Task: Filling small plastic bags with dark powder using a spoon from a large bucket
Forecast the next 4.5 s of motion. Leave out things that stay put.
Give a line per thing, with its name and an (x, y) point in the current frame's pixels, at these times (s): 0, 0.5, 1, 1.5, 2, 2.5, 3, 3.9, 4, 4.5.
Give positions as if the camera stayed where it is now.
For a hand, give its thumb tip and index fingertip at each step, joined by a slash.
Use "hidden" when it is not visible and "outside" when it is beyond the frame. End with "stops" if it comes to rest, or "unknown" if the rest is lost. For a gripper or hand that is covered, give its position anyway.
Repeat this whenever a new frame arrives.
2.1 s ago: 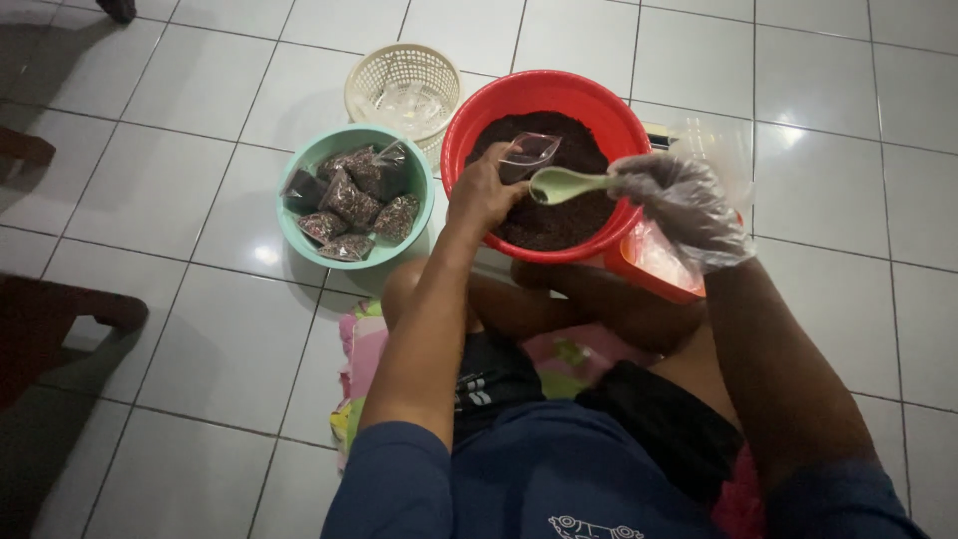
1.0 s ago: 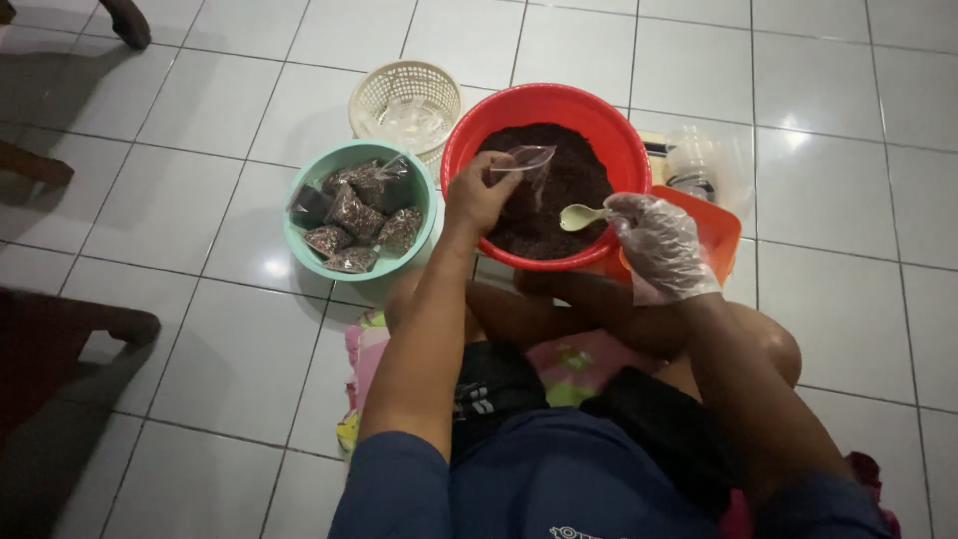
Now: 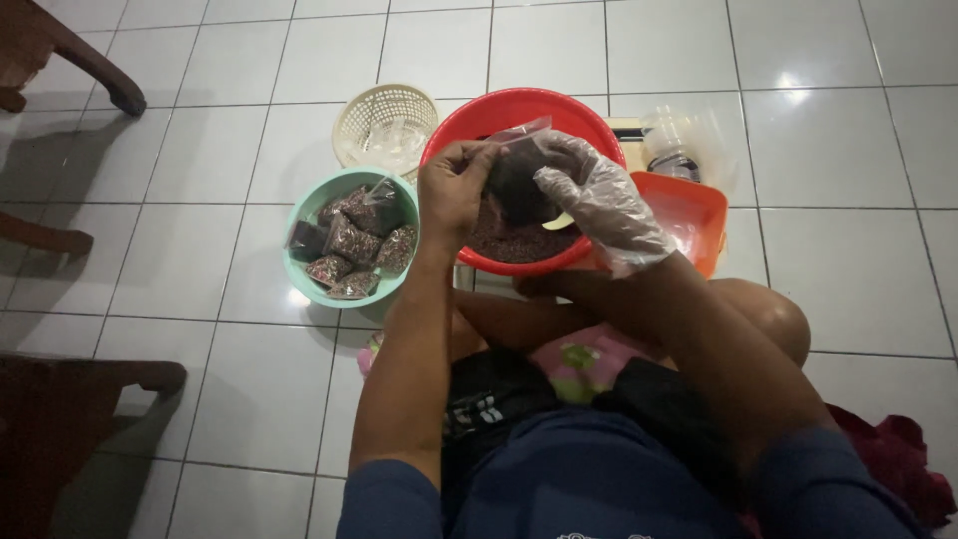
small clear plastic bag: (518, 174) (528, 186) (533, 190) (539, 197) (535, 213) (524, 226) (526, 230) (522, 236) stops
left hand: (497, 147)/(498, 151) (516, 152)/(514, 151) (523, 167)/(521, 157) (537, 178)/(533, 171) (532, 190)/(533, 181) (518, 197)/(521, 193) (515, 209)/(515, 203) stops
right hand: (536, 173)/(538, 136) (531, 156)/(527, 139) (549, 155)/(550, 142) (555, 169)/(551, 153) (545, 185)/(541, 170) (542, 201)/(539, 191) (542, 204)/(543, 197) (533, 211)/(531, 205) (533, 214)/(530, 204) (525, 205)/(529, 207)

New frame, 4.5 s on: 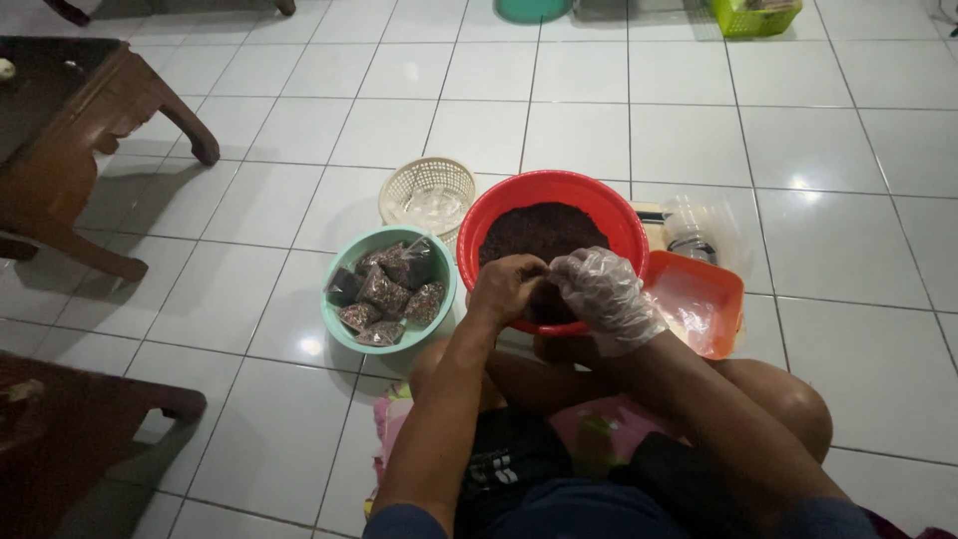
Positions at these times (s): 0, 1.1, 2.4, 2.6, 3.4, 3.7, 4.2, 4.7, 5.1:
small clear plastic bag: (548, 299) (557, 295) (561, 288) (561, 286) (549, 242) (490, 208) (369, 224) (364, 273) (387, 291)
left hand: (546, 279)/(550, 269) (548, 274)/(549, 267) (538, 269)/(543, 262) (548, 276)/(550, 252) (526, 231)/(524, 228) (479, 198)/(472, 202) (364, 210)/(359, 220) (360, 279)/(361, 278) (381, 294)/(380, 295)
right hand: (555, 270)/(558, 272) (578, 270)/(578, 270) (595, 267)/(593, 261) (595, 269)/(595, 260) (599, 261)/(599, 247) (562, 262)/(562, 243) (443, 291)/(435, 281) (400, 364)/(391, 350) (396, 378)/(390, 360)

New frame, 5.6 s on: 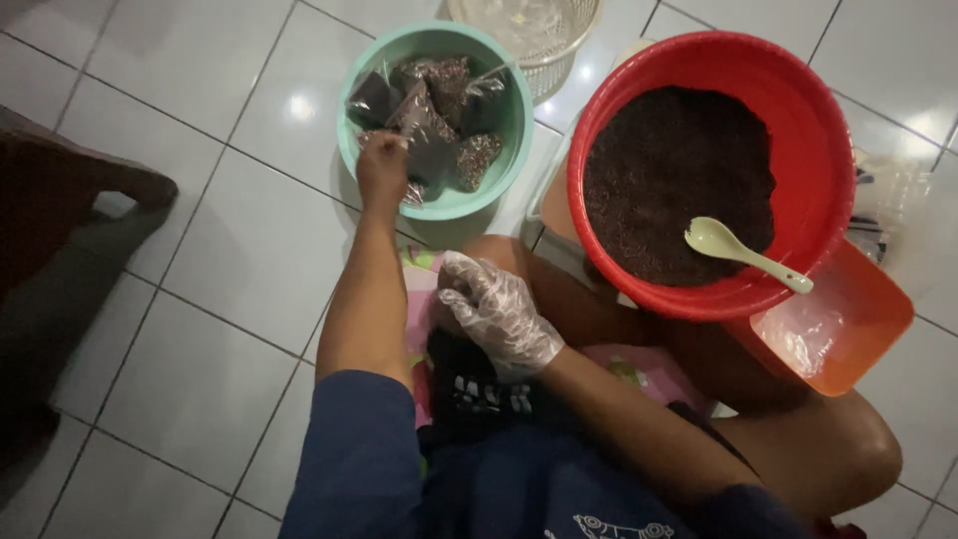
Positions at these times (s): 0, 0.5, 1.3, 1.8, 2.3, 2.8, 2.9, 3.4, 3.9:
small clear plastic bag: (428, 154) (436, 145) (466, 154) stops
small clear plastic bag: hidden hidden hidden hidden hidden (860, 291) (878, 292) (926, 308) outside
left hand: (401, 144)/(401, 144) (404, 149)/(406, 141) (725, 242)/(680, 263) (817, 295)/(807, 271) (827, 278)/(823, 263) (799, 258)/(793, 247) (798, 255)/(795, 245) (805, 259)/(799, 245) (869, 246)/(823, 262)
right hand: (441, 295)/(444, 263) (560, 334)/(557, 310) (949, 286)/(925, 292) (835, 267)/(855, 251) (792, 288)/(825, 287) (838, 287)/(846, 284) (852, 295)/(857, 290) (931, 321)/(937, 306) outside

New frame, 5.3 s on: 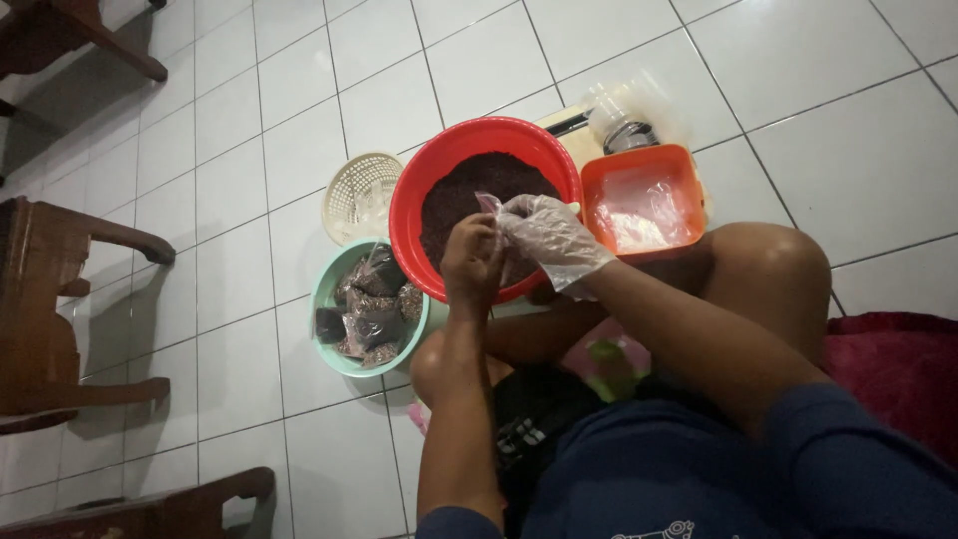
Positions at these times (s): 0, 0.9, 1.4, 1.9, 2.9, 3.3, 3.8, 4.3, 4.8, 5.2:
pale green plastic spoon: (569, 210) (569, 210) (569, 210) (569, 210) (569, 210) (569, 210) (569, 210) (545, 220) (522, 225) (516, 225)
small clear plastic bag: (494, 214) (474, 205) (476, 214) (482, 220) (493, 224) (500, 224) (474, 231) (446, 231) (449, 230) (457, 229)
left hand: (501, 233)/(495, 236) (487, 228)/(475, 227) (516, 251)/(463, 191) (512, 251)/(456, 187) (505, 242)/(487, 189) (496, 239)/(495, 194) (501, 235)/(453, 205) (473, 221)/(420, 211) (480, 223)/(429, 209) (482, 229)/(430, 209)
right hand: (497, 219)/(496, 219) (505, 221)/(504, 216) (496, 217)/(503, 210) (500, 222)/(491, 218) (498, 243)/(501, 228) (489, 255)/(507, 249) (557, 212)/(563, 187) (554, 200)/(575, 188) (509, 231)/(511, 220) (513, 215)/(518, 209)

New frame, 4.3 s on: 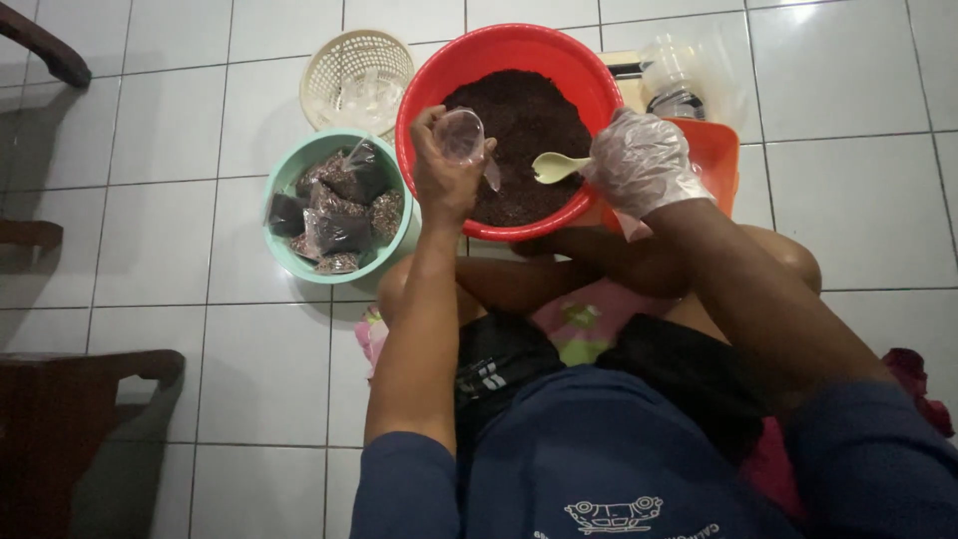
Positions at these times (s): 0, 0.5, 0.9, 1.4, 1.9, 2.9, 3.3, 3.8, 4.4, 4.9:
pale green plastic spoon: (573, 165) (551, 163) (543, 160) (553, 144) (524, 125) (553, 149) (544, 111) (556, 129) (554, 142) (517, 130)
small clear plastic bag: (465, 144) (467, 145) (475, 146) (479, 149) stops
left hand: (499, 142)/(442, 112) (503, 146)/(451, 113) (503, 154)/(453, 113) (505, 156)/(459, 114) stops
right hand: (588, 147)/(614, 140) (531, 166)/(537, 154) (542, 150)/(548, 145) (579, 117)/(569, 118) (528, 121)/(525, 104) (569, 125)/(561, 129) (558, 93)/(556, 85) (563, 122)/(557, 115) (571, 115)/(565, 123) (523, 135)/(521, 115)

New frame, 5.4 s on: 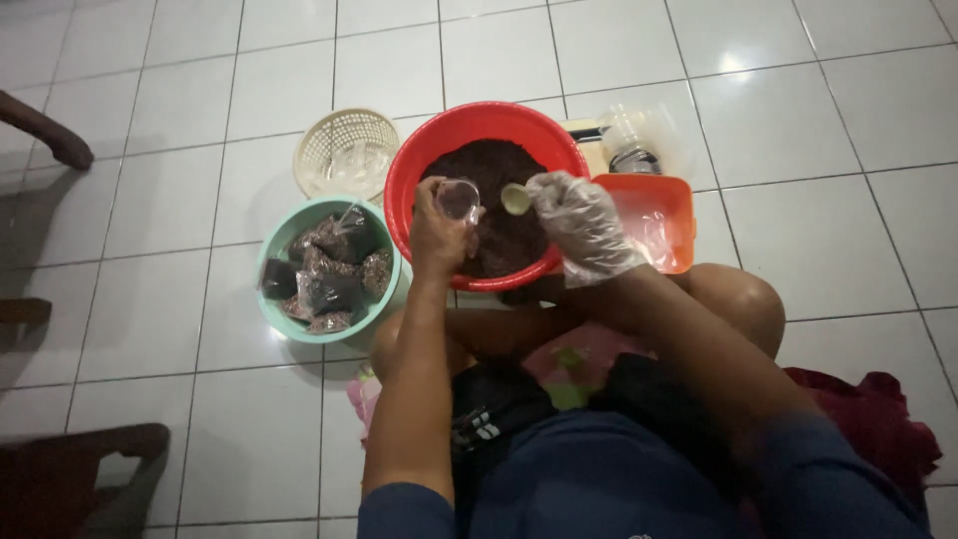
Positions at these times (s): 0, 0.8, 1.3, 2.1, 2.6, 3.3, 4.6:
pale green plastic spoon: (527, 196) (528, 166) (511, 172) (527, 201) (498, 184) (521, 214) (513, 223)
right hand: (536, 188)/(534, 181) (553, 143)/(546, 146) (518, 174)/(513, 161) (547, 181)/(534, 188) (505, 181)/(502, 164) (534, 193)/(530, 193) (518, 212)/(516, 210)

